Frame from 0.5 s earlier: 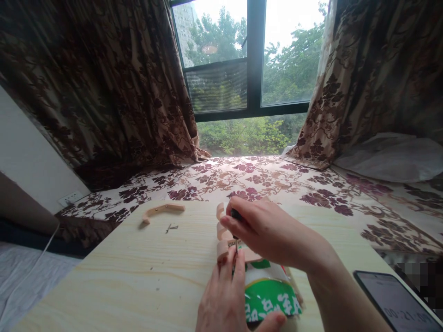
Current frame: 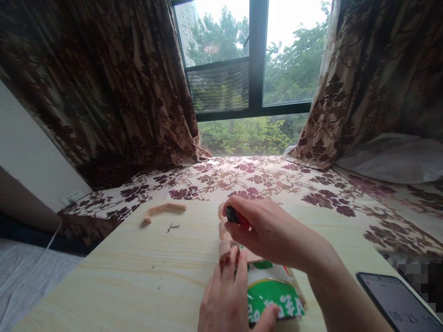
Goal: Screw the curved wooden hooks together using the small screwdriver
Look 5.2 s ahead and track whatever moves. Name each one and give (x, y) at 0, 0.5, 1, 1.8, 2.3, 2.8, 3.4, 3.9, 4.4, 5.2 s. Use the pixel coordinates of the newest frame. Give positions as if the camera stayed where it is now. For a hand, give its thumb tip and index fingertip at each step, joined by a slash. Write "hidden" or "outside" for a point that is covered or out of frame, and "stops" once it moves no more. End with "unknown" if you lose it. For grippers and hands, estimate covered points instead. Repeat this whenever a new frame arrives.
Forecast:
right hand: (230, 226)/(232, 222) (230, 223)/(232, 220) (228, 217)/(234, 215) (227, 220)/(234, 219) (228, 218)/(237, 218) (230, 219)/(235, 216) (227, 222)/(231, 222) (226, 221)/(239, 224) (232, 213)/(241, 214) (227, 215)/(238, 220)

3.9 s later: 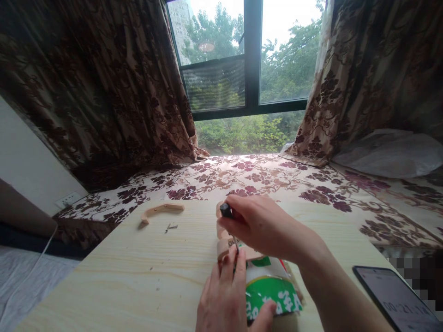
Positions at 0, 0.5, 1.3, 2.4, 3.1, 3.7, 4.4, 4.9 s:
left hand: (257, 298)/(241, 251) (258, 297)/(243, 252) (257, 297)/(243, 251) (257, 297)/(242, 251) (257, 296)/(242, 253) (229, 287)/(242, 249) (214, 207)/(216, 215) (219, 232)/(222, 226)
right hand: (224, 220)/(236, 222) (229, 212)/(239, 213) (225, 214)/(235, 218) (226, 222)/(230, 222) (227, 213)/(237, 213) (226, 210)/(235, 213) (225, 210)/(231, 213) (228, 214)/(233, 218)

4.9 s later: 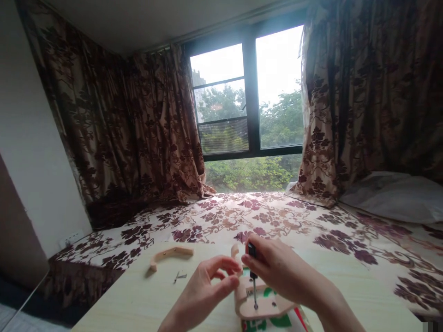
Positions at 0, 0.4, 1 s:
left hand: (241, 277)/(242, 271) (247, 280)/(245, 267) (254, 292)/(248, 277)

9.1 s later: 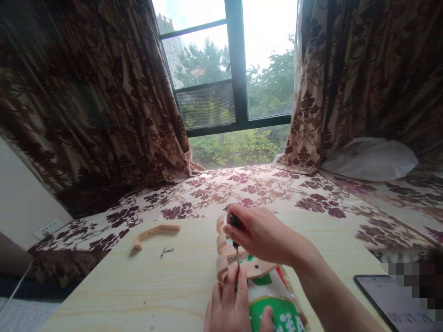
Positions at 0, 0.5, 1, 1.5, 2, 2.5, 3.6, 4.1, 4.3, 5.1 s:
small black-handled screwdriver: (235, 241) (235, 241) (235, 242) (234, 241) (235, 242) (236, 242) (235, 244) (230, 242) (230, 243) (233, 250)
right hand: (227, 229)/(231, 229) (226, 226)/(233, 229) (227, 230)/(232, 230) (225, 224)/(233, 228) (226, 225)/(235, 228) (228, 224)/(236, 229) (227, 228)/(233, 232) (222, 235)/(225, 240) (222, 236)/(227, 240) (222, 233)/(230, 239)

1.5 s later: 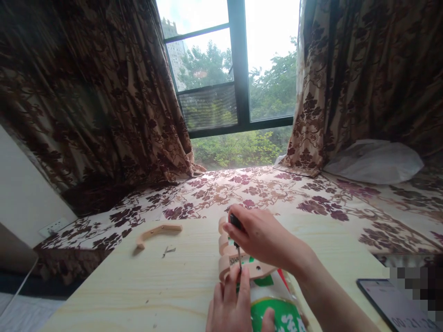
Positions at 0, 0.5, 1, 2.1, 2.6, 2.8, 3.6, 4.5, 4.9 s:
small black-handled screwdriver: (237, 241) (238, 242) (239, 242) (238, 244) (232, 242) (232, 243) (236, 250) stops
right hand: (228, 224)/(235, 228) (229, 225)/(237, 228) (231, 224)/(238, 229) (229, 229)/(236, 233) (225, 235)/(228, 240) (225, 236)/(230, 240) (224, 233)/(233, 239) stops

